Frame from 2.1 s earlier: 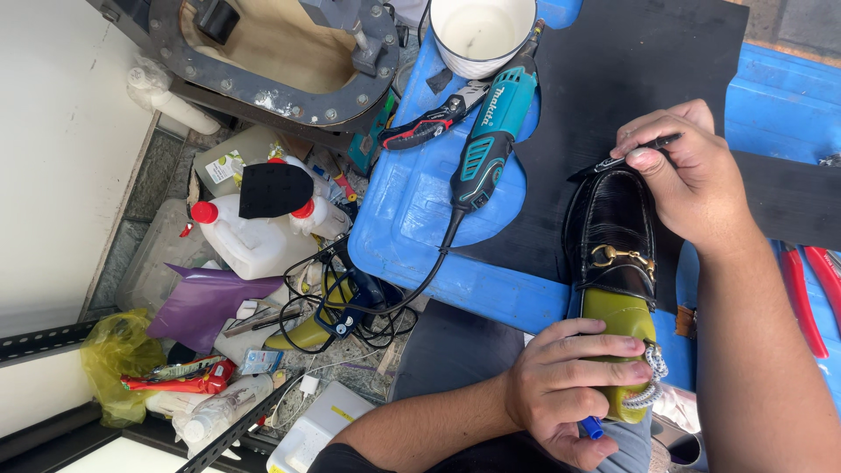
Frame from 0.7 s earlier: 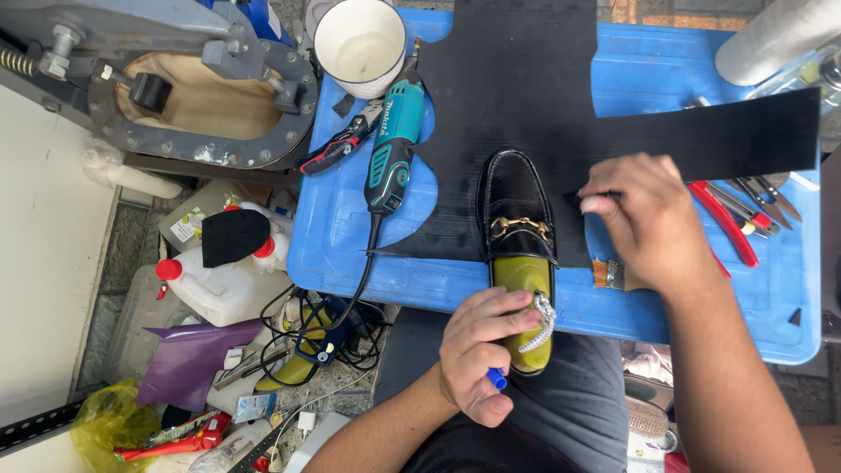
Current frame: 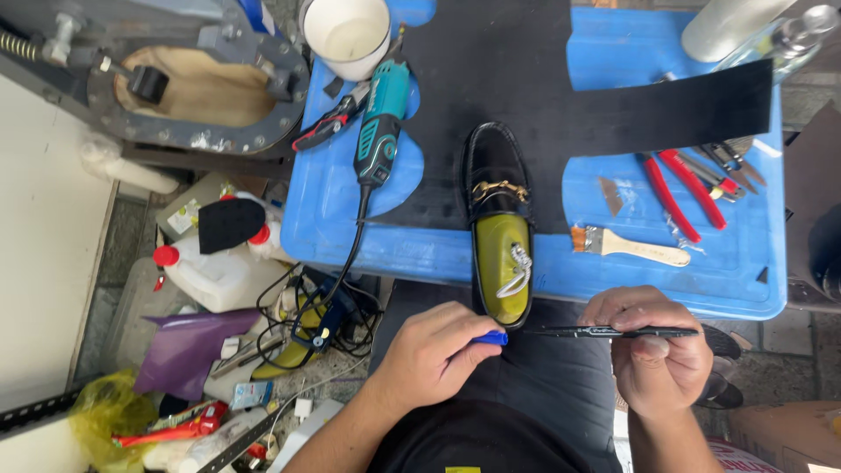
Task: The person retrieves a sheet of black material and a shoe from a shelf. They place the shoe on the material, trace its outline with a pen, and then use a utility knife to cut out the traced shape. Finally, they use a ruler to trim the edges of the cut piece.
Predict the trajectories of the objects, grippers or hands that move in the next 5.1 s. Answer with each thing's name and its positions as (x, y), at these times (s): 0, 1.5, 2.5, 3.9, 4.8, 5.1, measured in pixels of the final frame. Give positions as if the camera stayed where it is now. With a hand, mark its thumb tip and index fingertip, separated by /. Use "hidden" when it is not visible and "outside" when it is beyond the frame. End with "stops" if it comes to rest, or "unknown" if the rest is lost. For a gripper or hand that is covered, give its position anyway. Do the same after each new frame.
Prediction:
black loafer with green shoe last: (499, 221) (499, 221) (501, 227) (260, 229) (303, 190) (304, 179)
black pen: (615, 332) (208, 271) hidden hidden hidden hidden
blue pen cap: (491, 339) (224, 304) hidden hidden hidden hidden
wooden-handled paintbrush: (628, 246) (628, 246) (628, 246) (604, 249) (624, 240) (624, 240)
left hand: (498, 354)/(493, 328) (238, 305)/(242, 302) (432, 223)/(432, 199) (234, 287)/(239, 228) (272, 246)/(276, 183) (275, 232)/(275, 173)
right hand: (652, 350)/(625, 331) (470, 317)/(542, 257) (470, 307)/(535, 257) (561, 254)/(567, 225) (660, 226)/(667, 216) unknown

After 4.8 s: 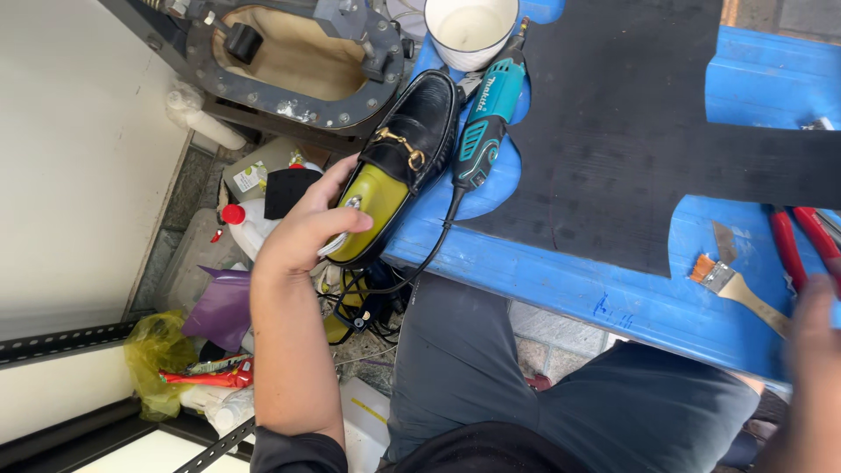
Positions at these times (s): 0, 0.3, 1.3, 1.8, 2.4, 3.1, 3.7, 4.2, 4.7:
black loafer with green shoe last: (392, 168) (394, 157) (378, 198) (376, 182) (368, 178) stops
black rubber sheet: (618, 138) (618, 138) (618, 138) (618, 138) (618, 138) (683, 142) (694, 181) (699, 247) (699, 253)
black-handled snips: hidden hidden hidden (816, 273) (727, 277) (840, 286) (786, 397) (723, 449) (718, 441)
left hand: (362, 222)/(371, 157) (367, 208)/(372, 147) (331, 230)/(357, 182) (346, 206)/(363, 152) (470, 237)/(472, 211) (535, 267)/(516, 242) (664, 314)/(666, 320) (656, 385)/(659, 381) (665, 456)/(656, 422)

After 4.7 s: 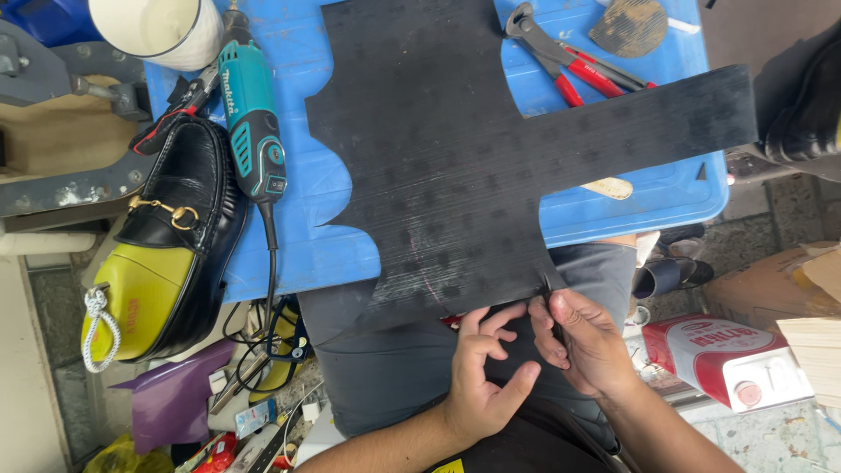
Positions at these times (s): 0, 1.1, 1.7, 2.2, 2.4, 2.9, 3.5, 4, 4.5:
black rubber sheet: (440, 158) (437, 173) (435, 174) (433, 173) (437, 178) (437, 180) (435, 180) (430, 162) (432, 155)
black-handled snips: (556, 315) (547, 318) (548, 323) (545, 322) (545, 321) (543, 319) (541, 317) (658, 242) (544, 18)
left hand: (526, 352)/(505, 327) (513, 307)/(506, 302) (510, 307)/(503, 303) (509, 307)/(502, 305) (509, 308)/(501, 306) (508, 310)/(502, 309) (508, 311)/(502, 307) (502, 314)/(496, 283) (467, 258)/(468, 218)
right hand: (564, 296)/(549, 315) (546, 298)/(531, 289) (552, 303)/(531, 302) (549, 305)/(529, 303) (550, 305)/(531, 303) (547, 300)/(537, 310) (544, 297)/(531, 307) (653, 262)/(641, 220) (577, 24)/outside

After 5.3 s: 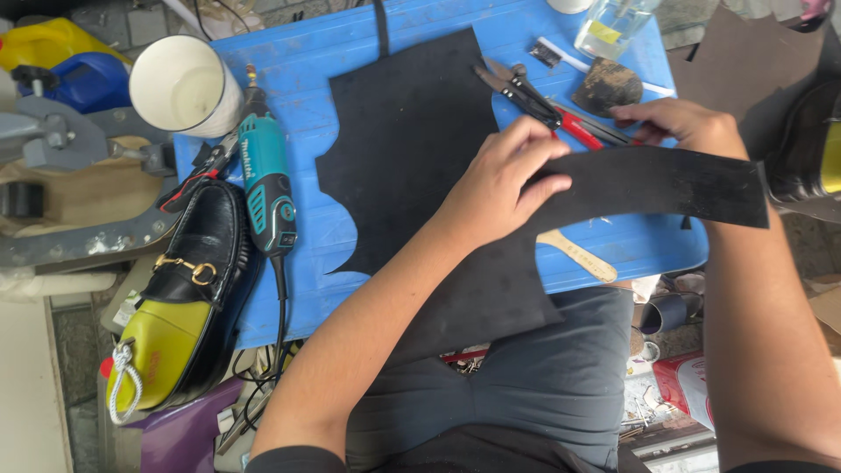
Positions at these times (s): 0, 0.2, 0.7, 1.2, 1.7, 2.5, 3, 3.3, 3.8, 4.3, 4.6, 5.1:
black rubber sheet: (440, 197) (426, 191) (425, 194) (411, 192) (409, 181) stops
silver and red utility knife: (598, 127) (633, 130) (757, 138) (643, 221) (542, 189) (473, 177) (473, 179) (473, 180) (491, 193) (509, 214) (518, 230) (529, 250)
left hand: (570, 182)/(567, 148) (545, 160)/(548, 124) (464, 175)/(479, 142) (471, 148)/(469, 142) (393, 212)/(385, 187) (444, 207)/(441, 165) (445, 209)/(446, 161) stops
right hand: (623, 153)/(619, 109) (636, 150)/(635, 112) (684, 222)/(711, 220) (611, 245)/(638, 231) (530, 209)/(525, 173) (477, 188)/(465, 169) (483, 191)/(468, 170) (482, 193)/(471, 173) (497, 208)/(489, 182) (518, 232)/(516, 208) (524, 249)/(530, 225) (538, 274)/(548, 246)

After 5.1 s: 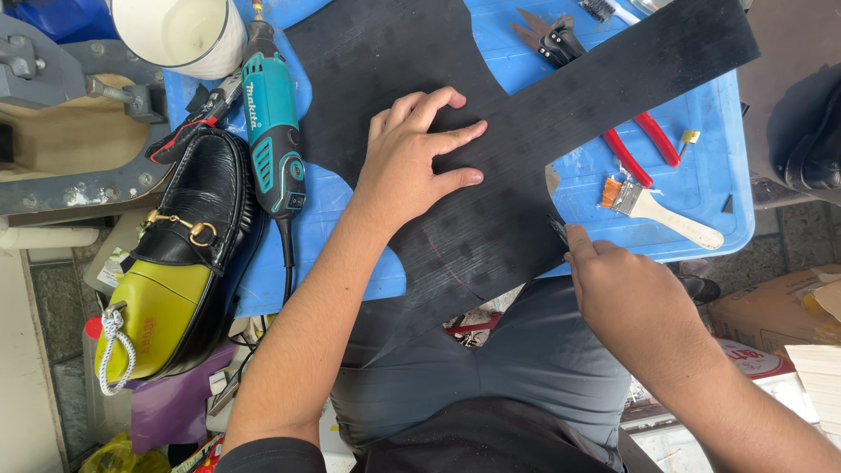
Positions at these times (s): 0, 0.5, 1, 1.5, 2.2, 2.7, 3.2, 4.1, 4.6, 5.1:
black rubber sheet: (430, 152) (430, 152) (430, 152) (430, 152) (444, 148) (469, 136) (443, 175) (440, 128) (597, 169) (539, 197)
silver and red utility knife: (562, 235) (570, 250) (586, 272) (621, 247) (600, 232) (593, 238) (659, 225) (580, 63) (737, 242) (555, 339)
left hand: (478, 185)/(485, 134) (478, 186)/(484, 135) (475, 182)/(484, 131) (541, 295)/(526, 227) (483, 234)/(485, 233) (342, 199)/(374, 195) (543, 340)/(541, 303) (378, 233)/(356, 200) (447, 116)/(417, 36) (436, 174)/(404, 136)
right hand: (573, 262)/(583, 232) (583, 279)/(588, 239) (601, 313)/(604, 268) (594, 251)/(607, 234) (572, 243)/(571, 234) (570, 251)/(571, 244) (620, 228)/(626, 215) (527, 129)/(585, 84) (689, 250)/(690, 292) (552, 342)/(536, 332)

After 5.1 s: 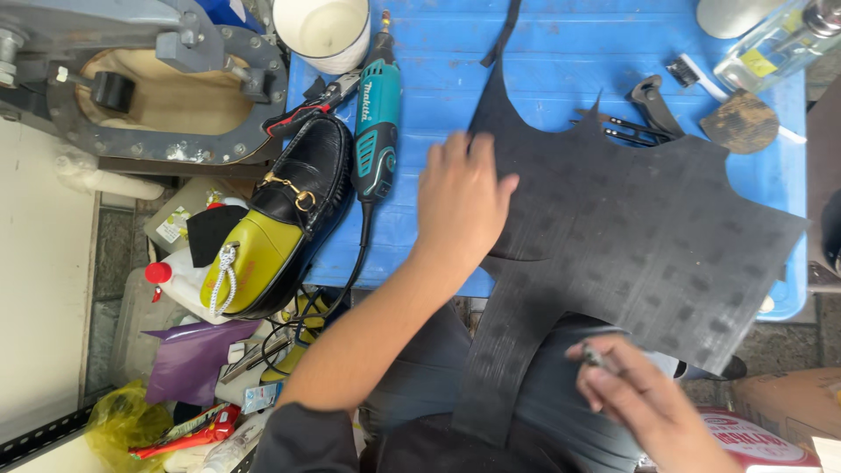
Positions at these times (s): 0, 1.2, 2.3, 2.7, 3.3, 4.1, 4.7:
black rubber sheet: (611, 223) (589, 244) stops
silver and red utility knife: (598, 361) (470, 151) (496, 151) (514, 153) (538, 161) (562, 178) (590, 198)
left hand: (513, 187)/(492, 149) (492, 218)/(465, 176) (490, 212)/(463, 175) (495, 213)/(465, 173) (514, 230)/(466, 174) (502, 228)/(513, 180) (545, 249)/(555, 200)
right hand: (595, 363)/(580, 352) (488, 155)/(483, 149) (513, 156)/(501, 146) (526, 160)/(524, 147) (552, 172)/(550, 157) (576, 191)/(579, 180) (592, 213)/(607, 209)

